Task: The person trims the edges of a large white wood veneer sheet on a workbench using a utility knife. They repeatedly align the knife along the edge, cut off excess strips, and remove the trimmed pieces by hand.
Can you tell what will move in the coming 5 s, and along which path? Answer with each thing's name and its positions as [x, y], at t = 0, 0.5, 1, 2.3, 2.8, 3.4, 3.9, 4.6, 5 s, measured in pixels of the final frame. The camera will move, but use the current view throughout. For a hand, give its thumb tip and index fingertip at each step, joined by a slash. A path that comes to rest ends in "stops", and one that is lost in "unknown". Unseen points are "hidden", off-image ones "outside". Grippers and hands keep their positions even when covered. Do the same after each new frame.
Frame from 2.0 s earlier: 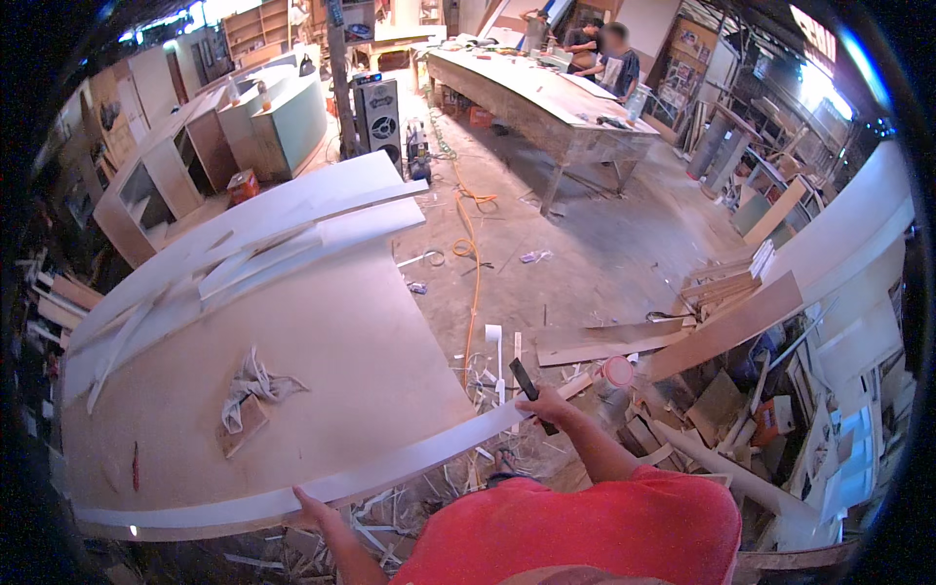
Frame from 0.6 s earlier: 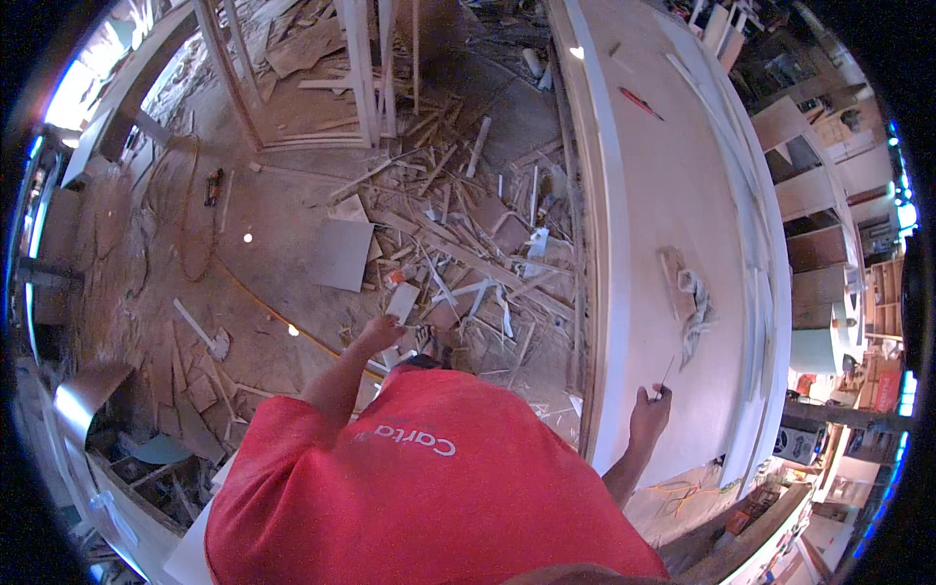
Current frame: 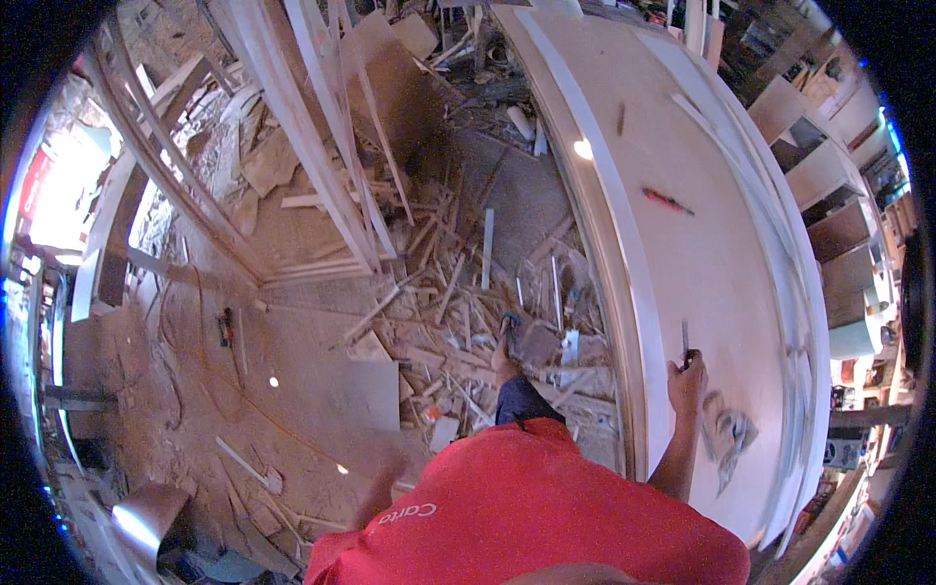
long white veneer strip: [633, 249] [633, 249] [633, 249] [584, 156] [580, 178] [583, 170] [586, 125] [579, 125] [589, 166]
dark flat trimming knife: [686, 351] [601, 138] [609, 172] [502, 168] [499, 178] [502, 212] [462, 160] [433, 150] [441, 164]
left hand: [410, 452]/[404, 448] [382, 324]/[378, 326] [411, 125]/[409, 122] [505, 48]/[528, 40] [503, 46]/[520, 39] [508, 67]/[527, 60] [518, 57]/[538, 61] stops
right hand: [669, 364]/[685, 354] [592, 154]/[608, 148] [587, 178]/[607, 179] [507, 158]/[500, 169] [501, 167]/[497, 180] [500, 204]/[497, 212] [467, 154]/[461, 159] [444, 142]/[436, 147] [444, 156]/[439, 162]

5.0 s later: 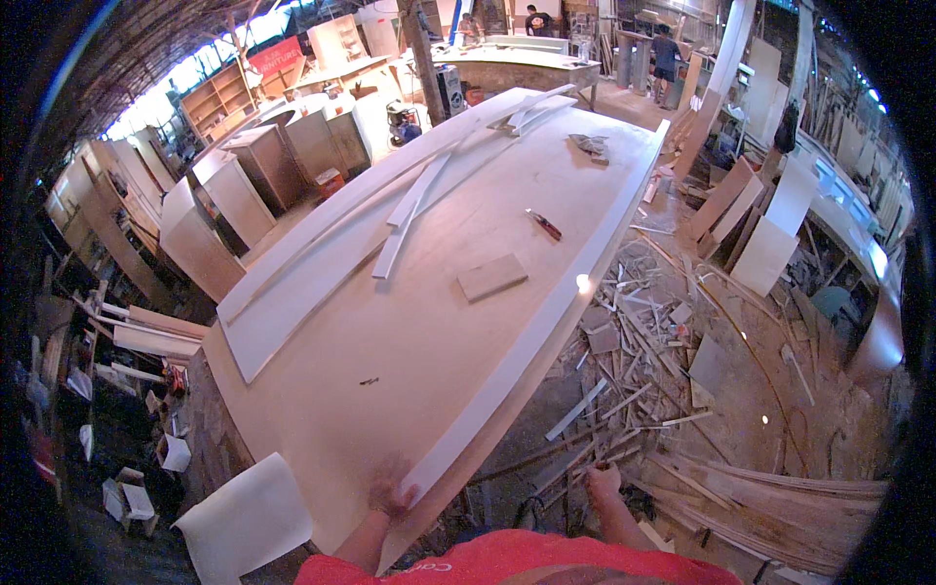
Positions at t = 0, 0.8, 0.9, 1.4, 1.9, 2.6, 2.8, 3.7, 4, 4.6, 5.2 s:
long white veneer strip: [576, 278] [575, 282] [572, 282] [565, 293] [585, 283] [576, 313] [568, 331] [546, 366] stops
dark flat trimming knife: [598, 459] [586, 486] [585, 501] [536, 501] [501, 473] [540, 423] [547, 411] [517, 453] [511, 448] stops
left hand: [417, 486]/[407, 461] [430, 484]/[421, 460] [433, 485]/[425, 461] [434, 479]/[430, 456] [451, 484]/[448, 457] [505, 428]/[501, 392] [523, 407]/[526, 372] [523, 389]/[529, 362] stops
right hand: [588, 466]/[597, 464] [572, 496]/[581, 493] [569, 506]/[579, 503] [516, 503]/[524, 501] [480, 470]/[494, 469] [520, 419]/[527, 418] [535, 401]/[545, 399] [504, 454]/[517, 447] [501, 450]/[517, 440] stops

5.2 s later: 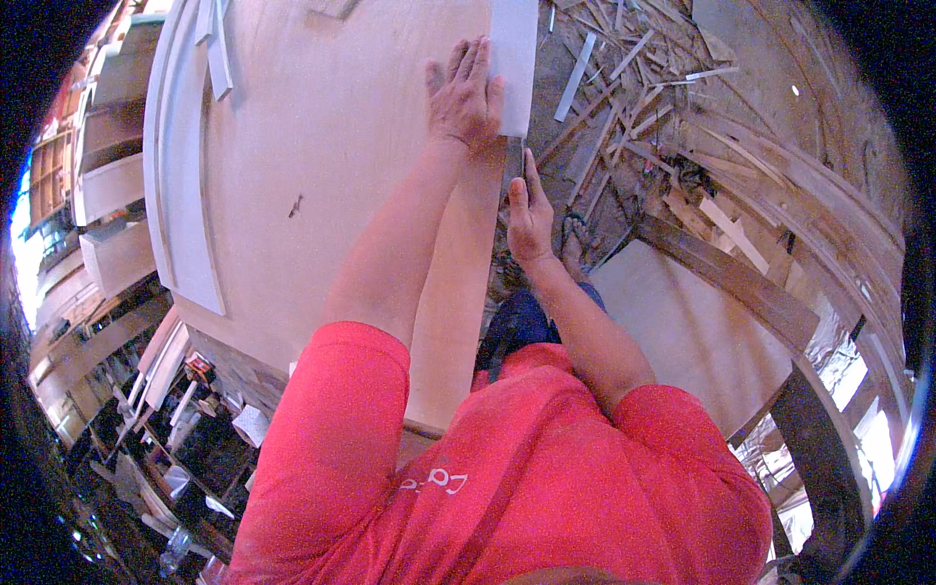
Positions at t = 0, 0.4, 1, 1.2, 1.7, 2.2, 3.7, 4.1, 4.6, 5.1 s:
long white veneer strip: [513, 44] [515, 40] [514, 36] [514, 32] [512, 29] [511, 36] hidden [514, 31] [517, 28] [518, 23]
dark flat trimming knife: [522, 161] [522, 155] [561, 165] [557, 133] [555, 130] [527, 162] [526, 149] [526, 134] [528, 133] [534, 107]
right hand: [512, 179]/[530, 151] [513, 174]/[527, 150] [534, 162]/[543, 151] [525, 127]/[537, 117] [526, 136]/[532, 124] [513, 182]/[531, 151] [514, 165]/[528, 142] [517, 152]/[526, 130] [517, 156]/[531, 131] [522, 125]/[531, 106]

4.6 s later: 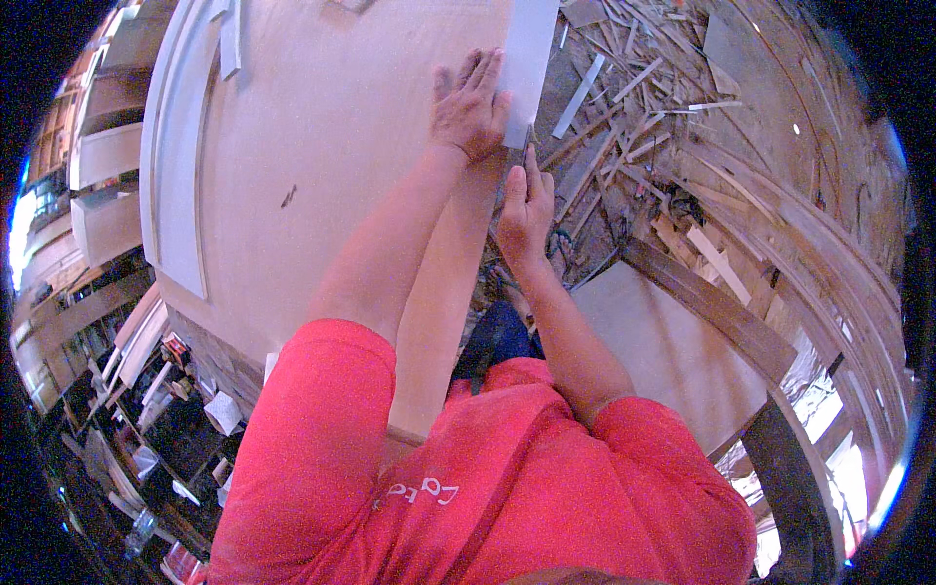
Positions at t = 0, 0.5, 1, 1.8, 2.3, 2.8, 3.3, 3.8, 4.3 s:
long white veneer strip: [531, 44] [532, 39] [532, 30] [531, 16] [534, 8] [535, 3] outside outside outside
dark flat trimming knife: [528, 149] [537, 123] [545, 88] [535, 95] [540, 74] [544, 61] [555, 22] [546, 87] [560, 30]
right hand: [515, 171]/[531, 147] [524, 140]/[534, 123] [535, 100]/[539, 89] [525, 109]/[540, 96] [532, 84]/[545, 71] [536, 71]/[546, 61] [547, 26]/[543, 29] [541, 90]/[543, 79] [550, 29]/[557, 22]

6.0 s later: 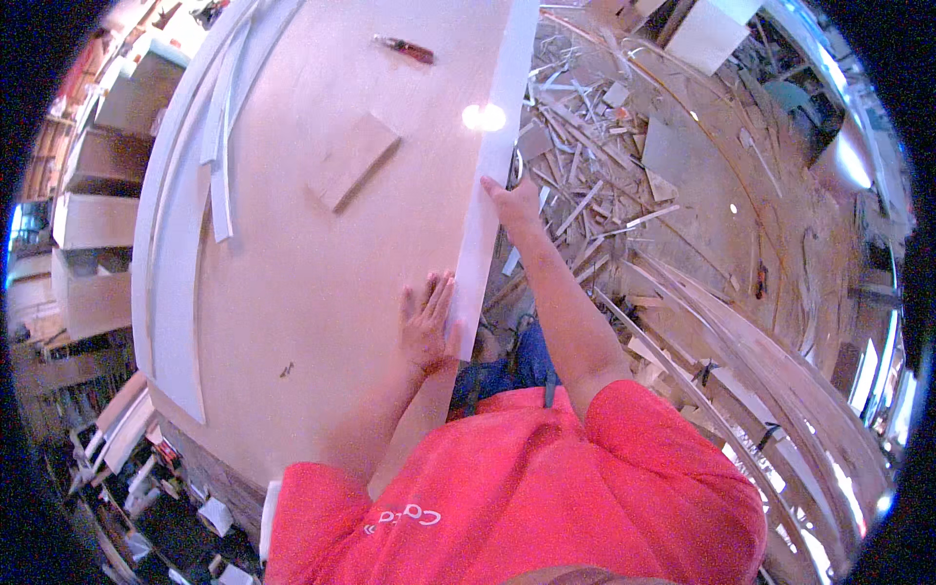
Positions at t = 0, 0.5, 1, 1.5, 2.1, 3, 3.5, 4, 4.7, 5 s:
long white veneer strip: [503, 117] [496, 114] [501, 116] [497, 137] [497, 142] [495, 146] [495, 143] [494, 113] [519, 91] [509, 95]
dark flat trimming knife: [516, 170] [510, 176] [500, 204] [503, 232] [548, 314] [496, 238] [497, 235] [497, 237] [527, 193] [523, 199]
left hand: [458, 323]/[446, 280] [480, 299]/[458, 258] [471, 330]/[451, 293] [471, 280]/[451, 246] [475, 240]/[458, 210] [468, 240]/[455, 211] [467, 240]/[453, 211] [461, 247]/[446, 218] [484, 232]/[469, 204] [478, 236]/[462, 210]
right hand: [486, 180]/[501, 174] [477, 184]/[490, 184] [476, 218]/[484, 214] [497, 239]/[494, 241] [551, 285]/[535, 303] [495, 245]/[493, 235] [488, 232]/[497, 220] [502, 223]/[501, 220] [515, 192]/[521, 186] [506, 203]/[511, 197]

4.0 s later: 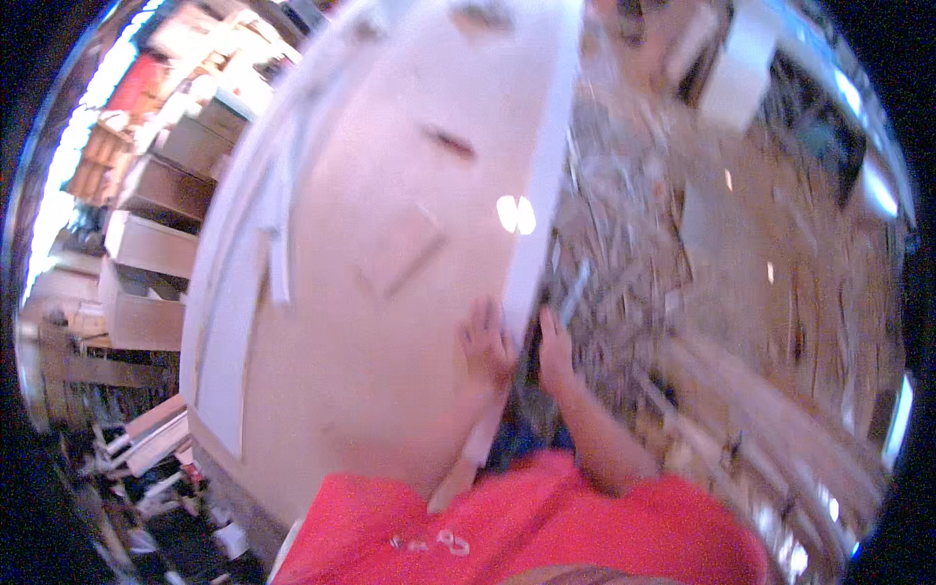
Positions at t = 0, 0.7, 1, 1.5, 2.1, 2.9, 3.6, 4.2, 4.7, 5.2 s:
long white veneer strip: [540, 205] [563, 182] [554, 186] [549, 191] [551, 193] [550, 193] [548, 194] [548, 193] [547, 194] [541, 203]
dark flat trimming knife: [538, 325] [569, 282] [565, 288] [557, 294] [557, 289] [557, 290] [554, 289] [556, 289] [562, 287] [572, 278]
left hand: [504, 332]/[492, 304] [526, 319]/[514, 292] [520, 323]/[507, 297] stops
right hand: [543, 312]/[543, 307] [558, 281]/[564, 275] [549, 291]/[554, 285] [542, 298]/[547, 287] [543, 298]/[546, 289] [541, 297]/[543, 289] [539, 296]/[540, 287] [540, 295]/[543, 287] [542, 294]/[546, 291] [555, 290]/[560, 286]

